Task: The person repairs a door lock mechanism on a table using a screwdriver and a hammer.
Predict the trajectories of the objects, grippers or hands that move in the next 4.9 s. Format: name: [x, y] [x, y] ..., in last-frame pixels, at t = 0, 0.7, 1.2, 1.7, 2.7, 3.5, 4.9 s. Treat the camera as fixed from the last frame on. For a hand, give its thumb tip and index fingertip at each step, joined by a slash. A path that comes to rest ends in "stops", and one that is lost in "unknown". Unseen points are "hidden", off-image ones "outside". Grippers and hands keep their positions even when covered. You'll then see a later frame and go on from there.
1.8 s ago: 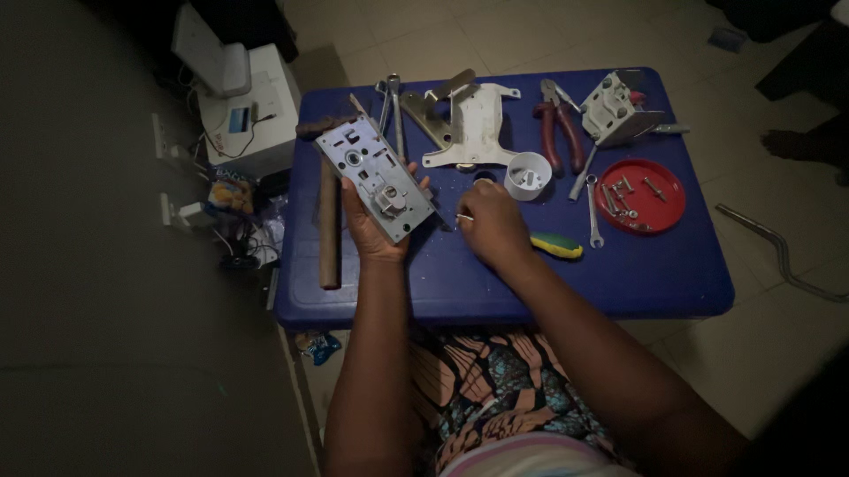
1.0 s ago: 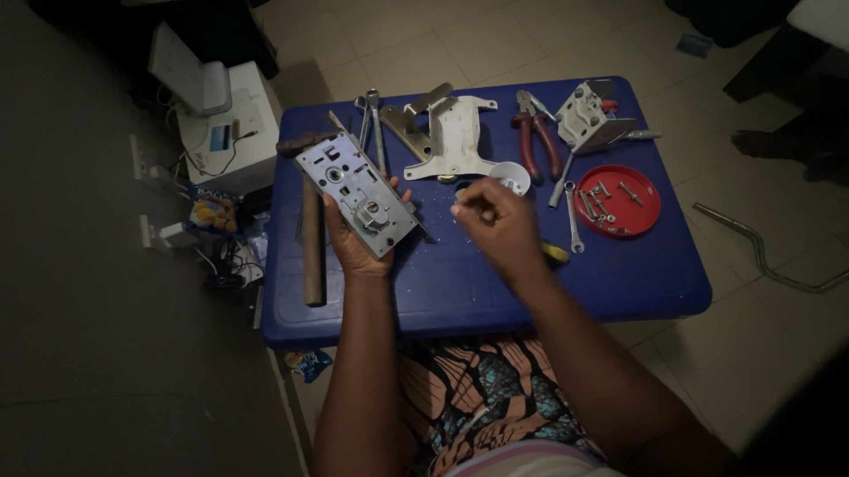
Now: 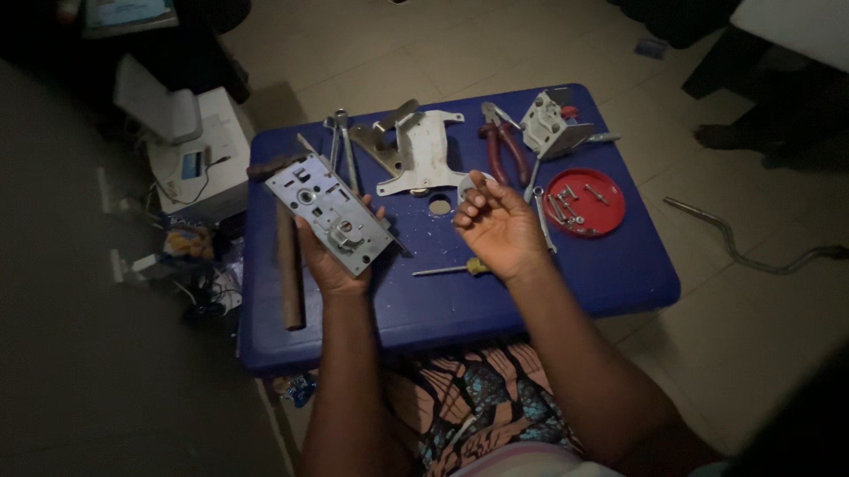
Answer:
silver metal door lock mechanism: [329, 215] [329, 214] [341, 217] [349, 221] [365, 249] stops
green and yellow screwdriver: [474, 268] [474, 268] [474, 268] [474, 268] [474, 268] [449, 239] [395, 262]
left hand: [294, 223]/[329, 189] [293, 223]/[329, 186] [298, 221]/[351, 187] [304, 219]/[356, 185] stops
right hand: [491, 183]/[477, 179] [501, 172]/[497, 163] [478, 196]/[477, 184] [394, 248]/[400, 223] [445, 269]/[433, 233] [506, 230]/[511, 207] [468, 238]/[474, 227]

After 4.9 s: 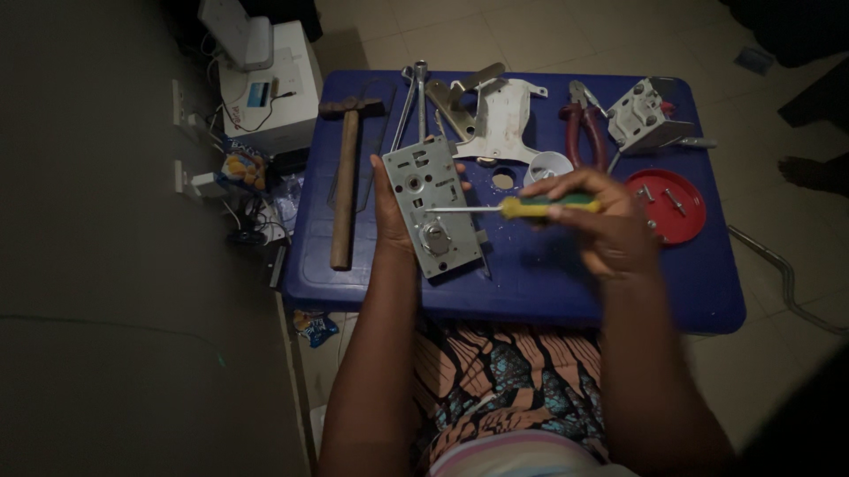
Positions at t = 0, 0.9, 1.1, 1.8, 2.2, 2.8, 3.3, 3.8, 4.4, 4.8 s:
green and yellow screwdriver: [515, 208] [462, 234] [461, 218] [426, 212] [423, 225] [441, 203] [515, 168] [508, 152] [494, 136] [493, 131]
right hand: [548, 211]/[557, 201] [494, 225]/[498, 221] [494, 222]/[499, 213] [445, 247]/[456, 246] [444, 253]/[458, 252] [464, 232]/[475, 225] [543, 178]/[552, 160] [527, 139]/[541, 133] [488, 117]/[506, 83] [480, 137]/[477, 90]

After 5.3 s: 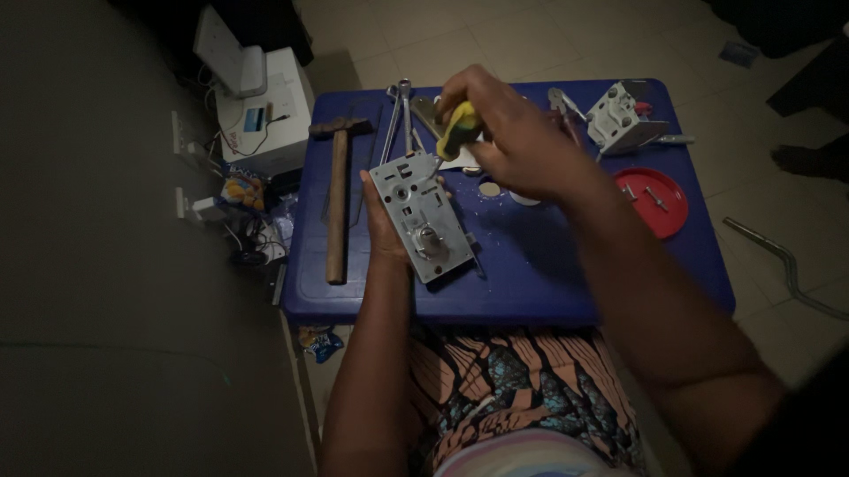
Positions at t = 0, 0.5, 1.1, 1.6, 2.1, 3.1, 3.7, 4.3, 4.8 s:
right hand: [453, 141]/[440, 102] [479, 135]/[475, 96] [499, 117]/[493, 76] [482, 115]/[507, 81] [501, 115]/[491, 79] [481, 130]/[502, 95] [484, 121]/[499, 87] [504, 110]/[493, 77] [481, 113]/[502, 92]

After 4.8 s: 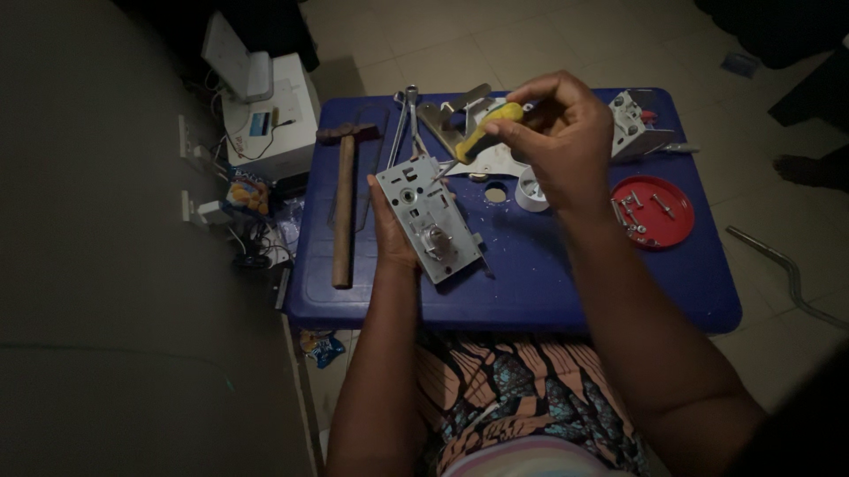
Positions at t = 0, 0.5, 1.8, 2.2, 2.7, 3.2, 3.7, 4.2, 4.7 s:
green and yellow screwdriver: [466, 151] [452, 180] [442, 359] [481, 333] [517, 216] [491, 180] [492, 179] [478, 153] [458, 158]
right hand: [489, 121]/[510, 101] [500, 147]/[481, 124] [418, 315]/[439, 317] [490, 245]/[470, 290] [512, 213]/[500, 185] [512, 195]/[508, 168] [516, 194]/[512, 166] [489, 149]/[483, 136] [468, 167]/[450, 145]

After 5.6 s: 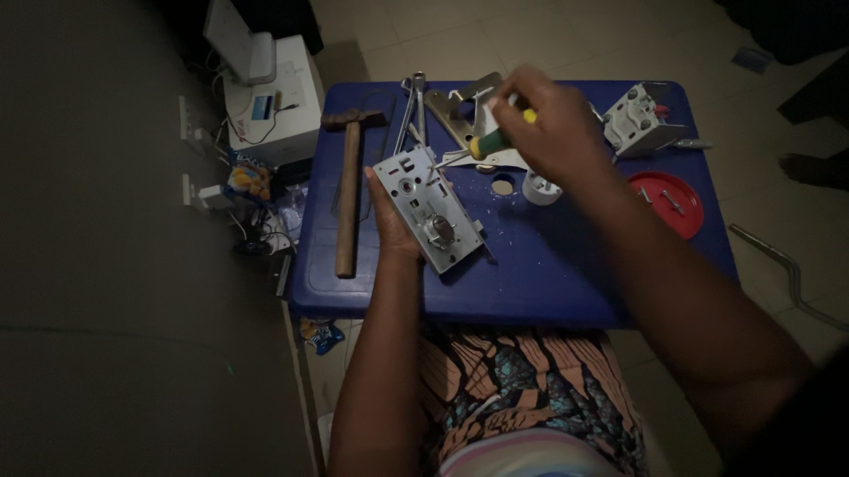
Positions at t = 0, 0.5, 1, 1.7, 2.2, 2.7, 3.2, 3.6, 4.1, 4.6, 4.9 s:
green and yellow screwdriver: [479, 147] [480, 151] [483, 155] [478, 145] [474, 139] [470, 142] [474, 143] [472, 144] [463, 147] [500, 154] [487, 143]
left hand: [364, 173]/[420, 158] [363, 171]/[420, 158] [365, 170]/[423, 158] [364, 170]/[421, 158] [365, 165]/[425, 157] [366, 165]/[432, 160] [368, 167]/[427, 159] [371, 167]/[428, 163] stops
right hand: [494, 104]/[499, 110] [479, 149]/[488, 124] [487, 147]/[493, 128] [475, 126]/[485, 115] [468, 101]/[477, 92] [457, 136]/[462, 105] [476, 156]/[487, 129] [479, 153]/[495, 132] [472, 143]/[475, 131] [514, 155]/[523, 144] [495, 142]/[496, 143]

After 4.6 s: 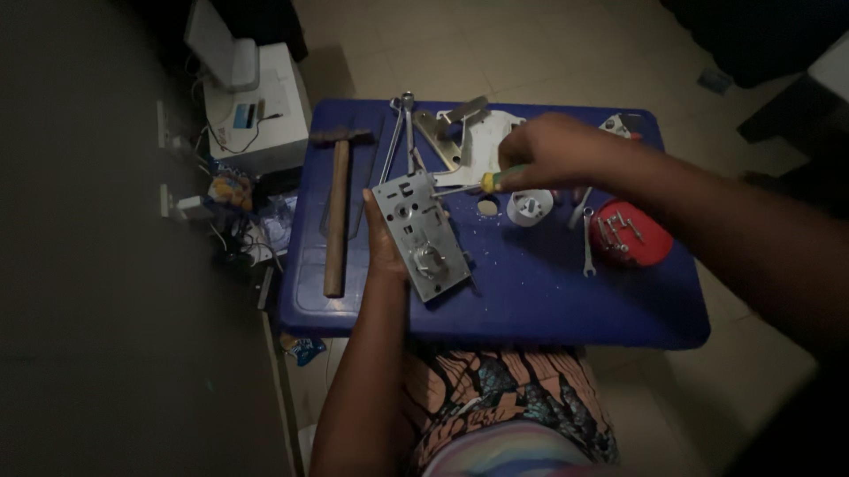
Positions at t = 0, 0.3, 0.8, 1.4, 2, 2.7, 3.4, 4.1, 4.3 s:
green and yellow screwdriver: [490, 183] [477, 171] [466, 172] [473, 181] [475, 185] [465, 183] [475, 183] [474, 165] [474, 164]
left hand: [360, 194]/[422, 181] [365, 191]/[421, 186] [375, 189]/[424, 187] [367, 191]/[425, 185] [416, 224]/[439, 201] [417, 223]/[439, 202] [412, 216]/[414, 174] [412, 223]/[409, 165] [413, 223]/[409, 165]
right hand: [504, 186]/[512, 173] [485, 171]/[485, 170] [485, 175]/[482, 164] [477, 192]/[478, 167] [488, 195]/[499, 178] [492, 197]/[496, 180] [494, 188]/[487, 179] [483, 183]/[484, 151] [483, 183]/[487, 151]

